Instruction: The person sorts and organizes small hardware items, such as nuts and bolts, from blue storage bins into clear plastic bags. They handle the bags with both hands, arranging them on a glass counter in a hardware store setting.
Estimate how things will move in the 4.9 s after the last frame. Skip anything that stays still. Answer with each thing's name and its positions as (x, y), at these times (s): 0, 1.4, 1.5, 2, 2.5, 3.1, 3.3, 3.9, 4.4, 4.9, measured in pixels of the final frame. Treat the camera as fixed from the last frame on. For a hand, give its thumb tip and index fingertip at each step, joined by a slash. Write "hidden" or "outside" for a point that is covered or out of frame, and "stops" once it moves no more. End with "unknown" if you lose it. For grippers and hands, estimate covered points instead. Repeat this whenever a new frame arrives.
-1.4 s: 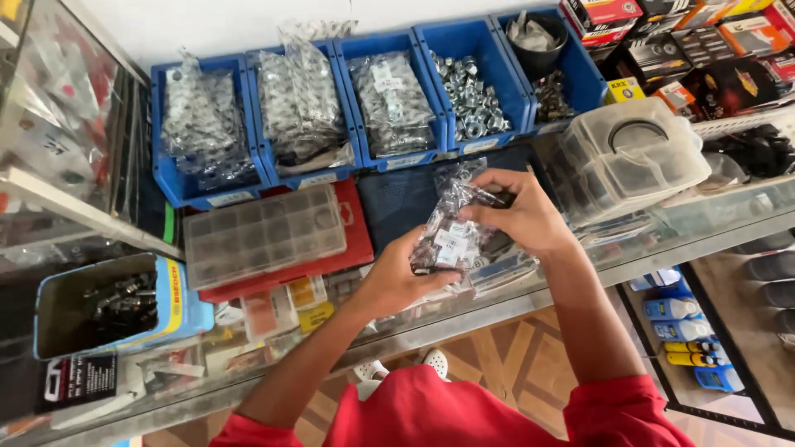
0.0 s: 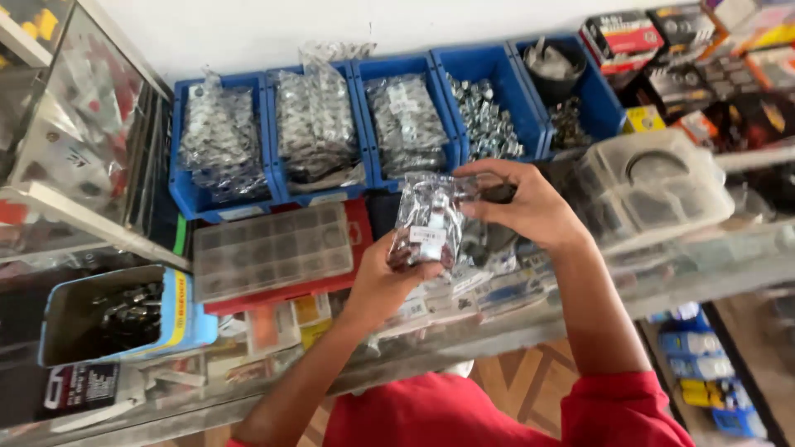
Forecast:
clear bag of nuts with white label: (427, 223) (396, 118) (410, 118) (404, 122) stops
dark grey wiping cloth: (494, 191) (481, 68) (509, 104) hidden hidden hidden hidden (496, 248) (417, 262) (436, 256)
plastic bag with blue lettering: hidden (482, 237) (482, 237) (476, 230) (487, 237) (490, 232) (492, 233) (434, 235) (410, 225) (421, 240)
left hand: (451, 271)/(431, 242) (454, 164)/(434, 97) (453, 153)/(421, 94) (447, 120)/(420, 80) (427, 109)/(417, 80) (433, 115)/(417, 91) (435, 119)/(421, 91) (435, 242)/(429, 228) (395, 241)/(399, 212) (405, 261)/(420, 244)
right hand: (459, 213)/(458, 175) (456, 75)/(458, 56) (481, 107)/(481, 86) (465, 243)/(502, 234) (481, 257)/(509, 259) (483, 250)/(509, 252) (489, 250)/(507, 254) (513, 208)/(507, 181) (436, 277)/(412, 243) (456, 266)/(439, 235)

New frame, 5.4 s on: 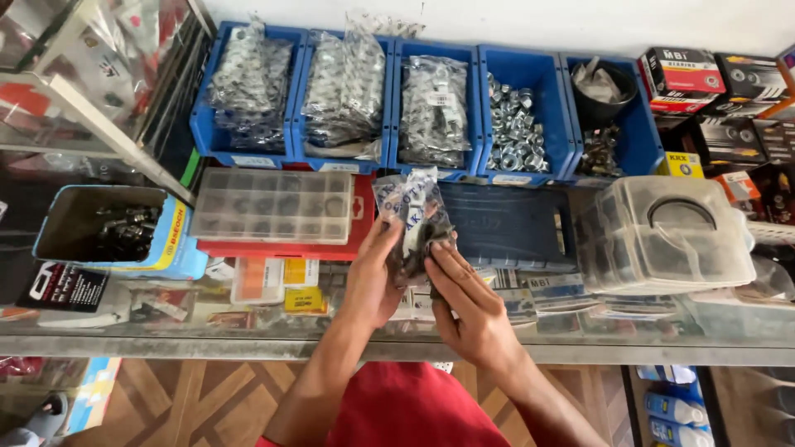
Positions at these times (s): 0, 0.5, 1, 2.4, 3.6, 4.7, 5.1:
dark grey wiping cloth: (435, 242) (438, 258) (457, 267) (448, 251) (411, 324) (531, 266) (512, 264)
plastic bag with blue lettering: (412, 221) (412, 214) (448, 222) (427, 254) (391, 250) (490, 251) (487, 230)
left hand: (395, 227)/(405, 206) (401, 221)/(386, 198) (450, 237)/(438, 196) (406, 239)/(427, 235) (375, 251)/(368, 226) (467, 291)/(464, 295) (470, 264)/(462, 263)
right hand: (442, 295)/(428, 262) (444, 289)/(431, 267) (470, 279)/(460, 253) (453, 281)/(436, 263) (408, 283)/(407, 273) (503, 266)/(495, 256) (484, 241)/(492, 253)

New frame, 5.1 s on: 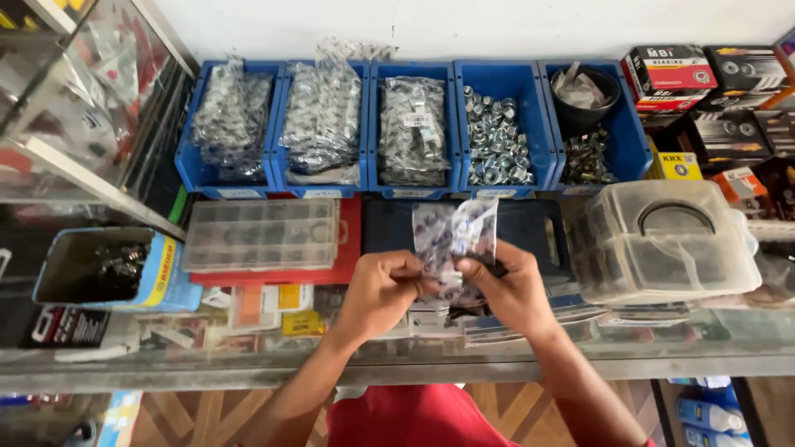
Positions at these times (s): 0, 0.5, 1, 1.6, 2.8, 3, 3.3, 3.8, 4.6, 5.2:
dark grey wiping cloth: (478, 286) (456, 177) (455, 180) (465, 179) (452, 243) (451, 248) (451, 245) (454, 248) (444, 254) hidden
plastic bag with blue lettering: (453, 251) (417, 92) (420, 117) (423, 112) (398, 122) stops
left hand: (438, 286)/(429, 286) (414, 141)/(413, 84) (432, 129)/(421, 77) (422, 113)/(411, 79) (361, 236)/(322, 242) (385, 326)/(363, 325) (334, 180)/(324, 181) (304, 155)/(308, 117) (296, 158)/(315, 112) (310, 171)/(303, 112)
right hand: (449, 263)/(458, 275) (431, 93)/(459, 60) (435, 121)/(437, 102) (441, 120)/(441, 97) (441, 251)/(442, 232) (441, 251)/(441, 232) (440, 250)/(439, 236) (449, 260)/(455, 223) (330, 173)/(319, 122) (335, 169)/(324, 108)

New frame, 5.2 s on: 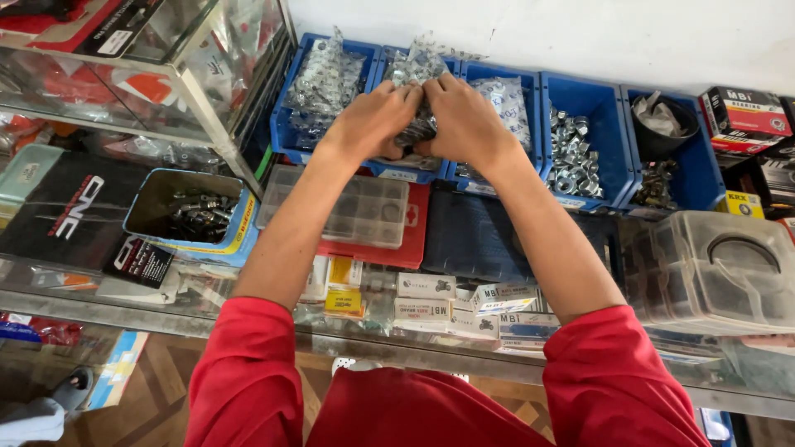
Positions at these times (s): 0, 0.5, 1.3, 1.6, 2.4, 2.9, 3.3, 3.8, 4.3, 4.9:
clear bag of silver nuts: (417, 72) (417, 72) (417, 72) (417, 72) (414, 86) (466, 51) (498, 195) (518, 222) (503, 217) (503, 217)
small clear plastic packet: hidden hidden hidden hidden hidden hidden (425, 137) (436, 188) stops
stack of printed hardware bags: (417, 122) (404, 117) (400, 125) (400, 122) (406, 121) (418, 102) (419, 94) (419, 94) (419, 94) (410, 94)
left hand: (394, 148)/(406, 90) (378, 125)/(397, 77) (379, 133)/(420, 70) (384, 142)/(411, 60) (388, 141)/(397, 49) (394, 143)/(410, 79) (387, 138)/(406, 76) (379, 130)/(413, 71) (373, 120)/(423, 83) (391, 91)/(405, 41)
right hand: (422, 149)/(427, 90) (411, 144)/(423, 76) (417, 128)/(415, 81) (418, 139)/(418, 85) (424, 121)/(431, 102) (507, 68)/(520, 65) (546, 194)/(560, 170) (558, 230)/(576, 205) (496, 175)/(509, 142) (413, 143)/(418, 58)

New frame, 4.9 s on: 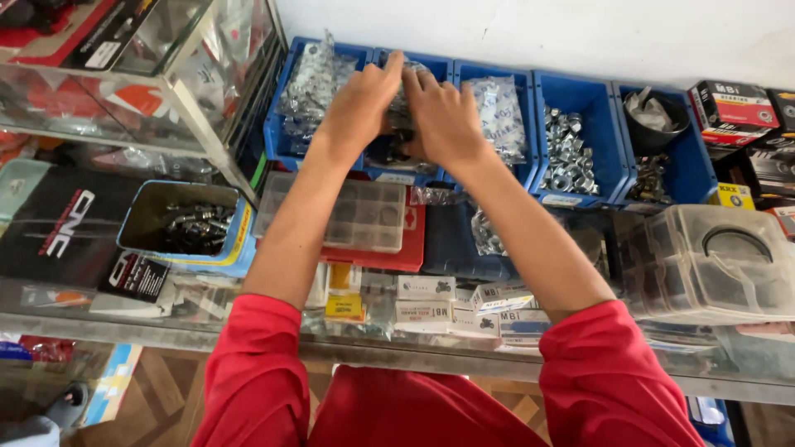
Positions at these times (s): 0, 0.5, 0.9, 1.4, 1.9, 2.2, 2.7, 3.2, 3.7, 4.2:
stack of printed hardware bags: (404, 99) (403, 87) (395, 81) (396, 81) (397, 75) (397, 74) (424, 25) (431, 106) (429, 294) (424, 301)
clear packet with orange label: hidden (398, 143) (398, 143) (398, 143) (401, 123) (403, 111) (407, 90) (410, 180) hidden hidden
left hand: (385, 97)/(398, 48) (376, 120)/(392, 34) (377, 93)/(387, 55) (373, 104)/(379, 55) (405, 126)/(401, 130) (406, 135)/(398, 132) (408, 117)/(394, 103) (420, 192)/(423, 167) (411, 330)/(444, 301) (436, 326)/(454, 299)
right hand: (408, 148)/(411, 64) (409, 127)/(412, 60) (410, 119)/(408, 37) (410, 103)/(406, 58) (410, 96)/(405, 50) (414, 100)/(406, 43) (444, 62)/outside (461, 145)/(469, 101) (452, 313)/(463, 316) (454, 311)/(453, 309)

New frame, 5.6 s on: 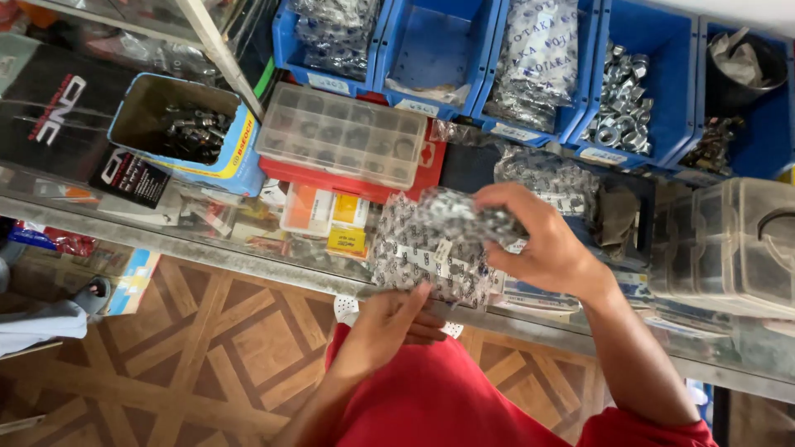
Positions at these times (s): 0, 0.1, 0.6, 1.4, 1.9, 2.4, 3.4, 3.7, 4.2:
dark grey wiping cloth: (617, 217) (617, 217) (617, 217) (609, 210) (466, 97) (400, 109) (511, 118) (483, 147) (544, 135)
grey-patterned bag of nuts: (466, 221) (470, 218) (473, 185) (386, 108) (434, 115) (442, 75) (479, 114) (479, 89) (512, 62)
left hand: (423, 288)/(437, 317) (419, 291)/(432, 313) (405, 317)/(403, 328) (380, 127)/(390, 99) (414, 116)/(433, 109) (402, 75)/(427, 61) (480, 96)/(461, 92) (456, 91)/(461, 76) (501, 81)/(461, 25)
right hand: (488, 252)/(474, 209) (492, 254)/(476, 188) (489, 224)/(485, 173) (597, 225)/(630, 208) (488, 123)/(489, 61) (424, 115)/(416, 49) (517, 128)/(519, 84) (496, 141)/(477, 104) (501, 128)/(528, 92)

